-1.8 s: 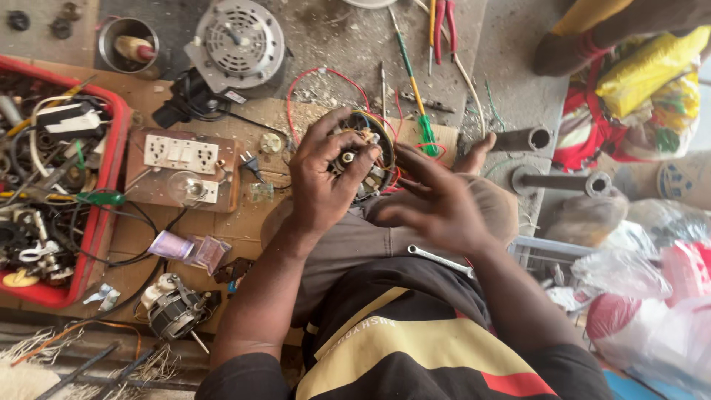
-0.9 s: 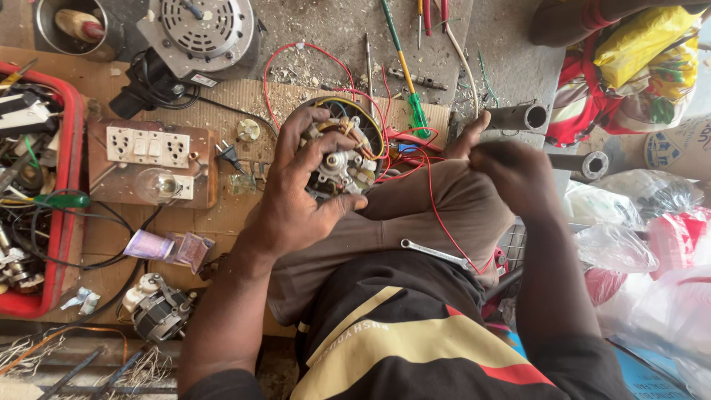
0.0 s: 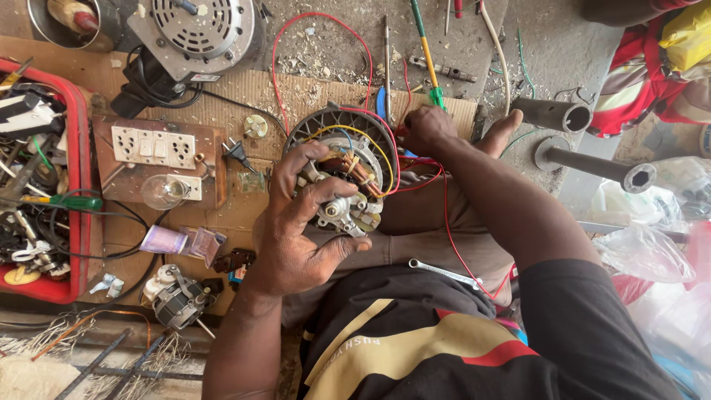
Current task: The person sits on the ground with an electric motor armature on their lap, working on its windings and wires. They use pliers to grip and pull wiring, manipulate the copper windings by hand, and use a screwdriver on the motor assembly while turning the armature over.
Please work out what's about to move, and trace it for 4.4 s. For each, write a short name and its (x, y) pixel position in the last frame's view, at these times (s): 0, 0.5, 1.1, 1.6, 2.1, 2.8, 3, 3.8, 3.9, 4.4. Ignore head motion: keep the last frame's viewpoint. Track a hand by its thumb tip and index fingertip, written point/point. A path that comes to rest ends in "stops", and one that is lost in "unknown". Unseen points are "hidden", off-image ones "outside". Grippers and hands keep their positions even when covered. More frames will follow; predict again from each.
electric motor with copper windings: (342, 193) (342, 191) (345, 187) (345, 182) (346, 178) (350, 177) (349, 176) (346, 177) (347, 183) (345, 187)
large red-handled pliers: hidden (424, 123) (463, 120) (603, 50) (609, 149) (454, 225) (446, 232) (466, 223) (476, 209) (443, 185)
left hand: (375, 246)/(349, 190) (381, 222)/(362, 168) (383, 211)/(366, 159) (400, 196)/(368, 143) (384, 187)/(366, 131) (383, 181)/(364, 133) (386, 180)/(365, 134) (394, 185)/(366, 136) (403, 192)/(365, 138) (400, 184)/(365, 139)
right hand: (392, 137)/(407, 133) (406, 110)/(414, 101) (438, 101)/(445, 98) (575, 124)/(579, 92) (558, 226)/(588, 168) (475, 263)/(435, 213) (482, 258)/(438, 219) (480, 263)/(453, 218) (487, 249)/(457, 202) (464, 202)/(438, 166)

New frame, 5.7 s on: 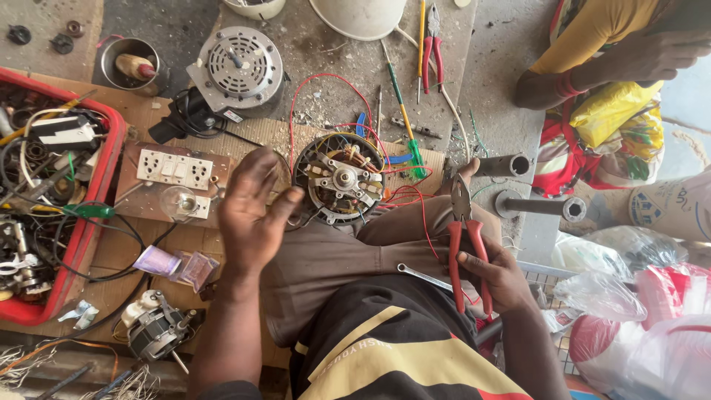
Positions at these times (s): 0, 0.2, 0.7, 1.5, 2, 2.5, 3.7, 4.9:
electric motor with copper windings: (343, 181) (343, 181) (343, 181) (343, 181) (343, 181) (350, 180) (349, 174) (347, 165)
large red-handled pliers: (464, 224) (457, 222) (439, 224) (446, 226) (449, 222) (463, 204) (432, 118) (416, 134)
left hand: (300, 194)/(274, 153) (284, 218)/(262, 184) (272, 213)/(263, 182) (273, 216)/(260, 174) (313, 241)/(289, 161) (377, 208)/(336, 143) (386, 198)/(347, 143) (365, 179)/(343, 131)
right hand: (462, 254)/(455, 235) (449, 246)/(443, 235) (412, 244)/(407, 232) (425, 252)/(420, 235) (434, 251)/(426, 236) (460, 217)/(452, 203) (425, 147)/(432, 127) (376, 129)/(389, 111)

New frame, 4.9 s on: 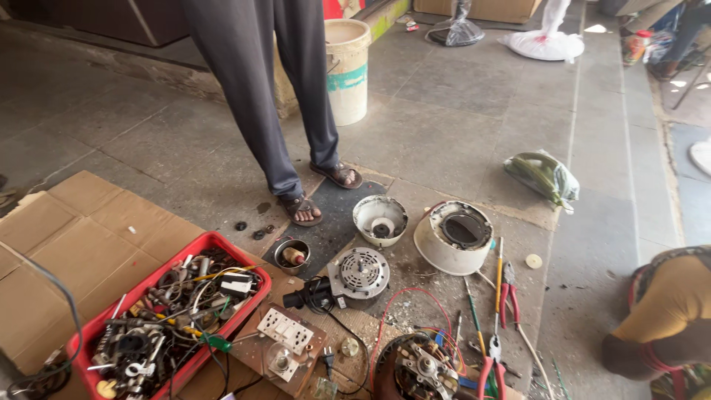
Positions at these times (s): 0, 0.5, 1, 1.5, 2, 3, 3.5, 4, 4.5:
electric motor with copper windings: (425, 370) (391, 359) (416, 386) (413, 382) (416, 380) (420, 378) (411, 383) (387, 378) (381, 372)
left hand: outside/(419, 346) (385, 363)/(390, 346) (412, 388)/(422, 368) (408, 381)/(420, 363) (412, 379)/(419, 361) (411, 378)/(423, 362) (399, 381)/(407, 365) (373, 370)/(386, 350) (367, 368)/(377, 345)
right hand: (450, 356)/(465, 342) outside/(446, 372) outside/(454, 396) outside outside/(437, 395) outside outside outside outside

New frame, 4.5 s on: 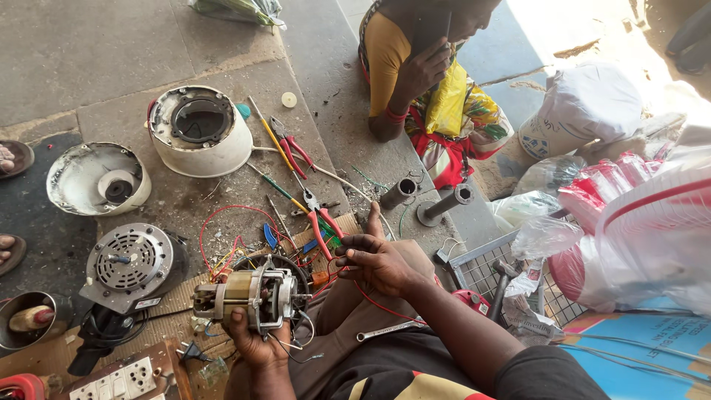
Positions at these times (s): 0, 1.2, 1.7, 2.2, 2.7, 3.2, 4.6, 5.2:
electric motor with copper windings: (250, 298) (254, 296) (257, 294) (257, 293) (259, 293) stops
left hand: (237, 307)/(230, 279) (241, 305)/(238, 278) (243, 301)/(242, 275) (244, 303)/(241, 277) (245, 302)/(245, 276) stops

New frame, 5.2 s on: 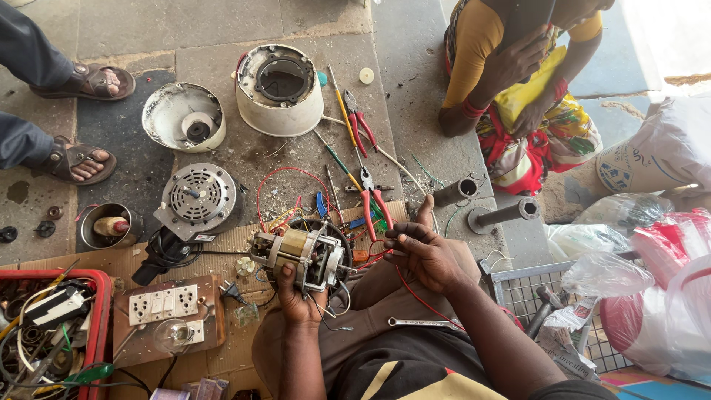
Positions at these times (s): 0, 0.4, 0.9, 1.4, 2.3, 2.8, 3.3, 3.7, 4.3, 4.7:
right hand: (401, 234)/(392, 224) (402, 233)/(393, 224) (402, 233)/(393, 225) (402, 233)/(393, 225) (403, 232)/(394, 226) (403, 229)/(394, 225) (329, 265)/(341, 231) (322, 265)/(343, 230) (329, 260)/(333, 259) (326, 266)/(329, 254)

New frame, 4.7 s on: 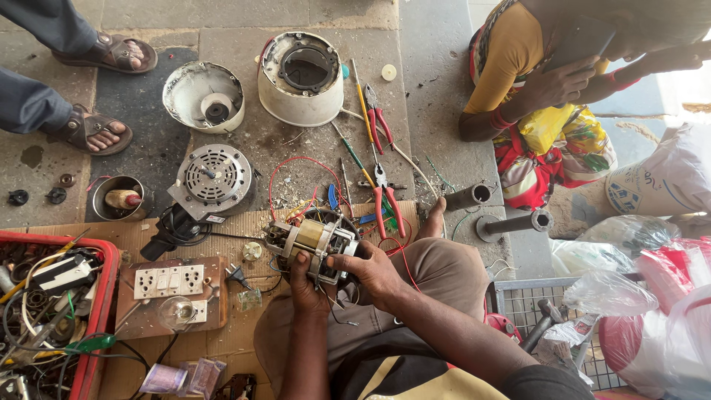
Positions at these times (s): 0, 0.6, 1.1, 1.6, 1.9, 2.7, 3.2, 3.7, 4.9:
right hand: (332, 259)/(335, 248) (330, 258)/(333, 243) (340, 240)/(336, 252) (341, 240)/(335, 245) (338, 242)/(335, 245) (359, 247)/(354, 245) (423, 241)/(418, 233) (419, 246)/(418, 238) (421, 247)/(419, 239)

